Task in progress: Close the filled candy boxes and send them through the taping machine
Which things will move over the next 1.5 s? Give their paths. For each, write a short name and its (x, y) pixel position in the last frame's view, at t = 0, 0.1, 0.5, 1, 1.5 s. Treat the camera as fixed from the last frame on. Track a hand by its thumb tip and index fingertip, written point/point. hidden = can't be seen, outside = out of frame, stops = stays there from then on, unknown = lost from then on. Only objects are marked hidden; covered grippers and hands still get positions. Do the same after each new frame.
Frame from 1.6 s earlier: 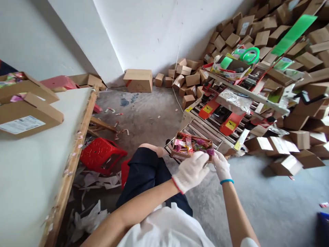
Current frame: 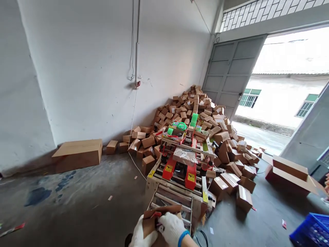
small cardboard box of candy: (159, 228) (160, 228) (163, 228) (161, 232) (164, 241)
left hand: (163, 217)/(161, 199) (164, 219)/(161, 198) (161, 222)/(158, 201) (161, 234)/(155, 217) (159, 233)/(152, 232)
right hand: (162, 226)/(160, 224) (164, 227)/(161, 222) (155, 219)/(150, 221) (162, 217)/(163, 198) (169, 241)/(167, 220)

